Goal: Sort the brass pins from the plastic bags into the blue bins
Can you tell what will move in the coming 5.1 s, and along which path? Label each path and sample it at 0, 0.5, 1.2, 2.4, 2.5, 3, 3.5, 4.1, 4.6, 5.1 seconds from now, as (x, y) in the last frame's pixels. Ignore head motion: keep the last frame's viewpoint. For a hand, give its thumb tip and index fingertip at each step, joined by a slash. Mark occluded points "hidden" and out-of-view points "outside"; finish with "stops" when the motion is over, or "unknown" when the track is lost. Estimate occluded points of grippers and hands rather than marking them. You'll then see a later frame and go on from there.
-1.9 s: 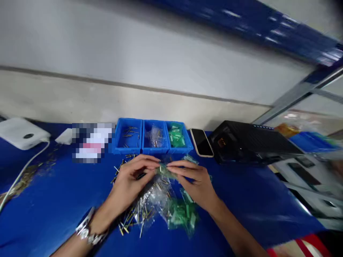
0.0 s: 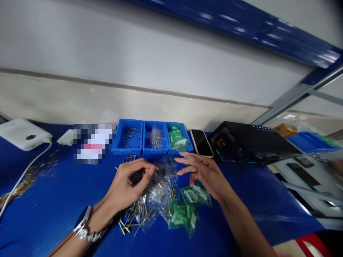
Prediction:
small bag of green parts: (190, 162) (190, 162) (166, 171) (177, 139) (177, 139) hidden hidden hidden hidden hidden
small bag of green parts: (205, 178) (205, 178) (205, 178) (202, 176) (202, 176) (166, 171) (166, 162) (177, 139) hidden hidden
small bag of green parts: (202, 193) (202, 193) (202, 193) (202, 193) (202, 193) (202, 193) (202, 193) (202, 193) (201, 196) (167, 172)
left hand: (154, 170)/(157, 173) (157, 174)/(160, 178) (155, 171)/(161, 170) (153, 175)/(154, 182) (152, 174)/(154, 182) (160, 173)/(161, 170) (154, 174)/(161, 172) (154, 170)/(157, 171) (155, 174)/(159, 175) (160, 175)/(165, 169)
right hand: (188, 157)/(180, 155) (190, 167)/(191, 156) (172, 173)/(163, 165) unknown

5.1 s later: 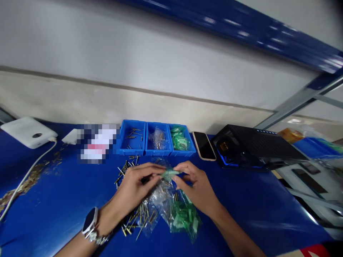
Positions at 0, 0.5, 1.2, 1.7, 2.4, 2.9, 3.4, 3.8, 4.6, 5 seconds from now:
small bag of green parts: (170, 174) (176, 186) (180, 140) hidden hidden hidden hidden hidden hidden hidden
small bag of green parts: hidden hidden (190, 198) (169, 168) (182, 202) (181, 141) (181, 141) hidden hidden hidden
small bag of green parts: (191, 222) (191, 222) (191, 222) (191, 222) (191, 222) (191, 222) (187, 213) (168, 174) (182, 140) (182, 140)
small bag of green parts: (179, 217) (179, 217) (179, 217) (179, 217) (179, 217) (179, 217) (179, 217) (179, 217) (179, 217) (177, 198)
left hand: (162, 177)/(167, 171) (159, 176)/(163, 177) (159, 176)/(158, 183) (160, 175)/(162, 161) (154, 181)/(163, 174) (154, 183)/(165, 177) (156, 182)/(166, 176) (164, 179)/(166, 173) (157, 179)/(163, 178) (158, 181)/(161, 182)
right hand: (173, 176)/(174, 173) (182, 179)/(185, 190) (193, 203)/(192, 192) (177, 176)/(177, 177) (182, 188)/(186, 197) (190, 183)/(188, 182) (190, 214)/(194, 207) (176, 176)/(175, 177) (195, 161)/(187, 156) (186, 210)/(185, 192)

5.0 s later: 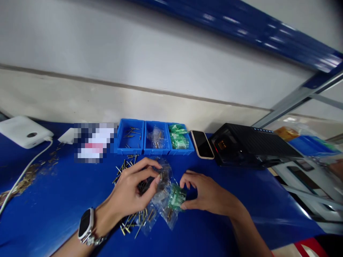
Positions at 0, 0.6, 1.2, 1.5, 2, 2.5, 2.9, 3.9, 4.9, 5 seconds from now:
small bag of green parts: (176, 196) (167, 175) (183, 143) (183, 143) hidden hidden hidden hidden hidden hidden
clear bag of brass pins: hidden hidden (174, 189) (174, 189) (174, 189) (168, 175) (165, 177) (157, 138) hidden hidden
clear bag of brass pins: hidden hidden hidden hidden hidden hidden hidden (162, 178) (160, 188) (158, 140)
left hand: (157, 180)/(160, 181) (159, 176)/(167, 176) (158, 181)/(163, 179) (158, 183)/(162, 184) (158, 180)/(161, 183) (162, 179)/(164, 172) (153, 179)/(165, 176) (142, 168)/(151, 171) (146, 170)/(148, 177) (146, 169)/(147, 176)
right hand: (185, 208)/(184, 190) (176, 178)/(168, 168) (194, 156)/(187, 156) (190, 157)/(187, 154) (179, 183)/(178, 174) (172, 178)/(178, 178) (174, 183)/(167, 180) (168, 181)/(166, 172) (170, 183)/(170, 188) (171, 168)/(165, 167)

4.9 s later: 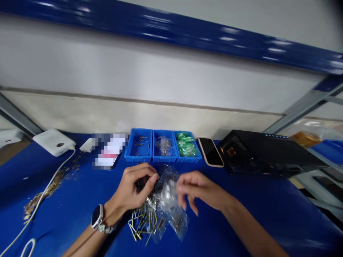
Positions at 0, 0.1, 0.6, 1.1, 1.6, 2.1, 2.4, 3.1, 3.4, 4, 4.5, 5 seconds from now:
clear bag of brass pins: (169, 193) (166, 148) (166, 148) hidden hidden hidden hidden hidden hidden hidden hidden hidden
clear bag of brass pins: hidden hidden (168, 175) (169, 175) (171, 173) (168, 174) (196, 237) (164, 146) hidden hidden hidden hidden
clear bag of brass pins: hidden hidden hidden hidden hidden hidden (171, 175) (171, 175) (172, 177) (176, 183) (170, 183) (167, 147)
left hand: (156, 177)/(157, 183) (155, 176)/(157, 182) (159, 179)/(159, 185) (161, 180)/(160, 186) (162, 177)/(164, 174) (161, 173)/(165, 173) (150, 180)/(164, 177) (154, 179)/(163, 179) (158, 179)/(165, 182) (170, 187)/(176, 178) (161, 177)/(170, 172) (147, 166)/(155, 166)
right hand: (178, 190)/(178, 196) (179, 175)/(173, 174) (178, 185)/(177, 176) (179, 179)/(173, 173) (177, 172)/(173, 171) (175, 176)/(171, 170) (184, 211)/(186, 216) (179, 182)/(171, 170) (177, 179)/(175, 176) (178, 174)/(180, 183) (180, 187)/(173, 188) (184, 173)/(176, 172)

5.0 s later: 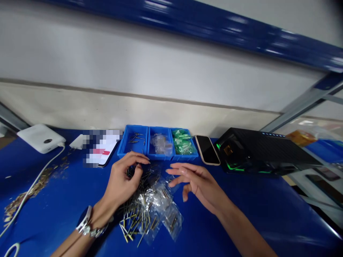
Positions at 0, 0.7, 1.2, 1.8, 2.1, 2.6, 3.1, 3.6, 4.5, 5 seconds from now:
clear bag of brass pins: (168, 187) (169, 178) (166, 173) (159, 142) hidden hidden hidden hidden hidden hidden
clear bag of brass pins: hidden hidden hidden (159, 196) (159, 196) (157, 192) (167, 180) (166, 173) (172, 222) (159, 142)
left hand: (141, 164)/(150, 164) (151, 173)/(158, 174) (158, 179)/(166, 179) (152, 170)/(154, 179) (153, 172)/(154, 181) (154, 173)/(154, 181) (161, 178)/(164, 171) (160, 184)/(167, 169) (153, 160)/(153, 175) (156, 164)/(154, 177)
right hand: (180, 172)/(171, 171) (175, 180)/(177, 181) (173, 183)/(168, 178) (177, 181)/(171, 177) (175, 223)/(171, 200) (169, 190)/(164, 189) (176, 172)/(177, 179) (176, 184)/(173, 183) (176, 198)/(178, 201) (172, 185)/(167, 173)

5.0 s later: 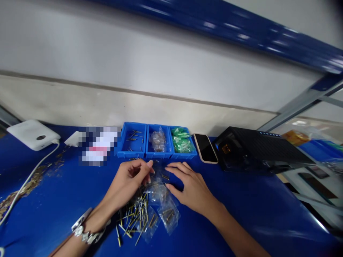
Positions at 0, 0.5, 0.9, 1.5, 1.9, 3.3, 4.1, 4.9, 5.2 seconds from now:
clear bag of brass pins: (163, 177) (165, 177) (164, 184) (165, 192) (171, 195) (168, 177) (159, 141) hidden hidden
clear bag of brass pins: hidden hidden hidden hidden hidden hidden (155, 169) (170, 169) (166, 172)
left hand: (154, 162)/(153, 175) (157, 181)/(167, 169) (162, 178)/(159, 192) (151, 164)/(153, 181) (157, 172)/(152, 185) (162, 179)/(166, 176) (150, 158)/(152, 166) (158, 180)/(166, 164) (160, 176)/(162, 175)
right hand: (170, 183)/(165, 171) (171, 173)/(171, 184) (170, 186)/(172, 192) (175, 196)/(168, 182) (176, 187)/(176, 188) (176, 186)/(171, 180) (179, 170)/(171, 171) (172, 172)/(166, 176) (175, 176)/(174, 174)

